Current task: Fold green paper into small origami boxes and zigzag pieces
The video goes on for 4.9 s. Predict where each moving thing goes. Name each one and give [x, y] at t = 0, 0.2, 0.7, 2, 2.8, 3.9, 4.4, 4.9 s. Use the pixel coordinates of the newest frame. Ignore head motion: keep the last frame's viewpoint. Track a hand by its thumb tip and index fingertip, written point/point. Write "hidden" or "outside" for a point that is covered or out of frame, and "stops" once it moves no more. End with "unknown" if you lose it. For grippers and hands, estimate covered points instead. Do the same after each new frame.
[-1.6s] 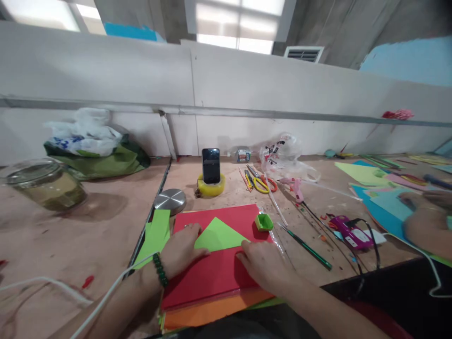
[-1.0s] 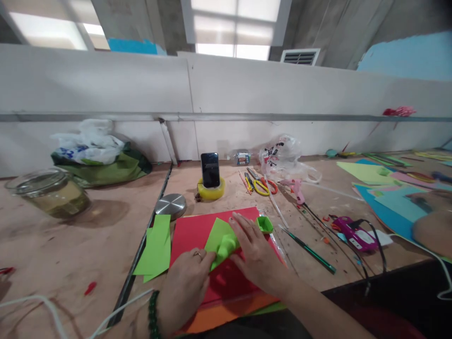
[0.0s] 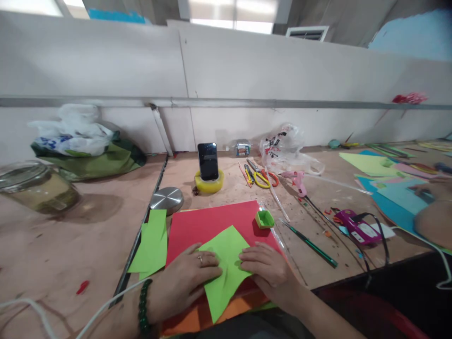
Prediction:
square lime-green paper sheet: [227, 266] [229, 255] [232, 254] [224, 268] [224, 268] [221, 256] [224, 250] [225, 250]
left hand: [209, 284]/[226, 277] [209, 266]/[211, 278] [219, 246]/[214, 252] [225, 244]/[227, 247] [224, 241]/[222, 252] [222, 318]/[216, 272] [221, 321]/[216, 275] [221, 321]/[217, 274]
right hand: [252, 267]/[241, 272] [250, 265]/[245, 273] [251, 263]/[252, 264] [228, 249]/[240, 259] [227, 249]/[238, 258] [229, 239]/[230, 239] [227, 293]/[226, 287] [228, 285]/[224, 282]

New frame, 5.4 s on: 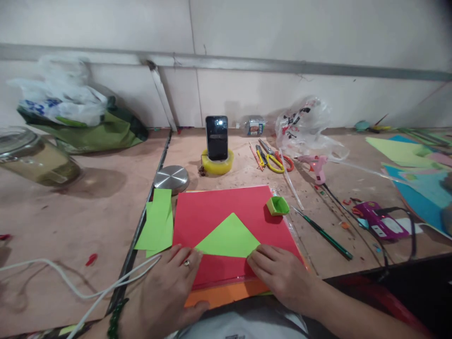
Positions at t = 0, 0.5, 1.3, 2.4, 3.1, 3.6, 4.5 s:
square lime-green paper sheet: [230, 239] [232, 241] [237, 238] [232, 249] [230, 244] stops
left hand: [206, 296]/[204, 258] [197, 290]/[192, 258] [225, 244]/[223, 223] [239, 231]/[235, 236] [233, 224]/[228, 234] [234, 222]/[229, 233] [227, 220]/[213, 232]
right hand: [253, 270]/[250, 270] [289, 270]/[269, 265] [254, 252]/[257, 235] [257, 236]/[261, 225] [255, 239]/[259, 217] [257, 235]/[261, 218] [255, 232]/[258, 221]

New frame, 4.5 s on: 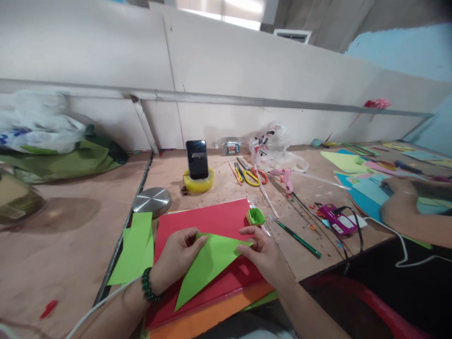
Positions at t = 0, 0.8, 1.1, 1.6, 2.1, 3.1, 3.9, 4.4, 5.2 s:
square lime-green paper sheet: [211, 260] [215, 250] [219, 251] [221, 251] [213, 258] [206, 266] [208, 268] [209, 259] [205, 266]
left hand: [210, 236]/[197, 251] [221, 265]/[230, 262] [225, 267]/[232, 264] [221, 271]/[232, 267] [204, 302]/[219, 286] [166, 328]/[182, 313] [157, 338]/[172, 324] [204, 300]/[211, 276] [177, 298]/[188, 259]
right hand: [236, 245]/[240, 234] [237, 252]/[234, 231] [241, 251]/[239, 228] [250, 249]/[247, 251] [236, 257]/[239, 263] [235, 261]/[245, 267] [249, 252]/[262, 264] [220, 274]/[222, 246] [231, 258]/[224, 267]

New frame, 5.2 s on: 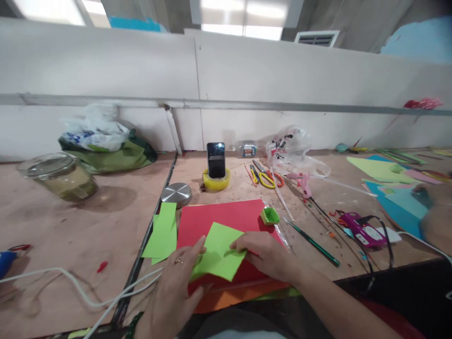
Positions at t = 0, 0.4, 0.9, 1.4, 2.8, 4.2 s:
square lime-green paper sheet: [220, 252] [230, 258] [231, 251] stops
left hand: [194, 275]/[206, 243] [213, 289]/[229, 274] [211, 258]/[213, 265] [210, 255]/[205, 260] [218, 240]/[206, 252] [211, 237]/[199, 249]
right hand: [243, 249]/[236, 256] [257, 275]/[237, 275] [250, 258]/[245, 258] [238, 253]/[240, 232] [235, 246]/[239, 250] [248, 236]/[245, 224]

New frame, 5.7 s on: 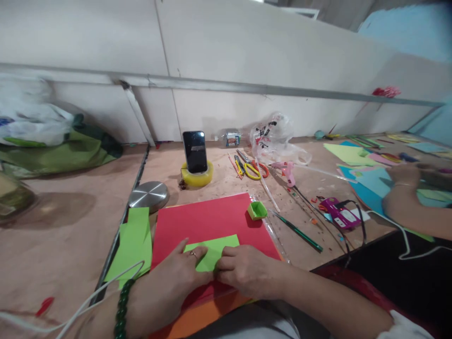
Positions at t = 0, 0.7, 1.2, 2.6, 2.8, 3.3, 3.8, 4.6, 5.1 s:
square lime-green paper sheet: [213, 253] [214, 257] [211, 258] [210, 258] [210, 262] [215, 272] [227, 282] [227, 255] [226, 257]
left hand: [188, 286]/[210, 284] [168, 296]/[197, 284] [175, 295]/[189, 289] [187, 270]/[185, 230] [186, 280]/[202, 255] [173, 300]/[199, 278] [178, 298]/[211, 283] [202, 257]/[200, 272] [199, 260]/[198, 269]
right hand: [222, 284]/[225, 283] [245, 276]/[239, 279] [230, 273]/[227, 280] [222, 264]/[216, 237] [227, 256]/[213, 242] [231, 271]/[222, 274] [250, 281]/[237, 281] [249, 255]/[247, 245] [239, 256]/[244, 239]

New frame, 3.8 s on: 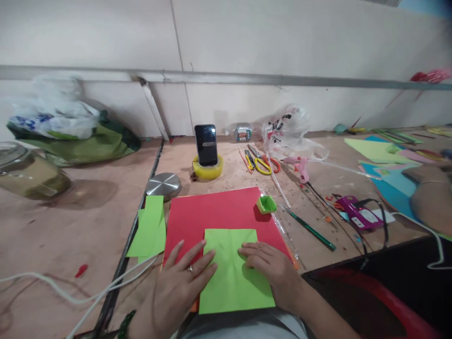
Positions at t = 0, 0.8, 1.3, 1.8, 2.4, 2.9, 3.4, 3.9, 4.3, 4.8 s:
square lime-green paper sheet: [232, 269] [234, 245] [232, 247] [230, 250] [228, 250] [229, 251] [230, 252] [224, 254] [229, 251] [222, 250]
left hand: [187, 279]/[217, 269] [210, 245]/[208, 258] [207, 247]/[205, 255] [215, 244]/[208, 226] [212, 241]/[209, 246] [211, 241]/[208, 247] [209, 240]/[206, 250] [206, 243]/[217, 244] [217, 280]/[224, 268] [205, 298]/[216, 289]
right hand: [256, 270]/[243, 269] [255, 246]/[253, 237] [245, 247]/[251, 232] [246, 250]/[260, 250] [243, 245]/[254, 248] [246, 237]/[253, 246] [245, 234]/[255, 247] [239, 236]/[246, 248] [243, 237]/[238, 230] [231, 276]/[230, 277]

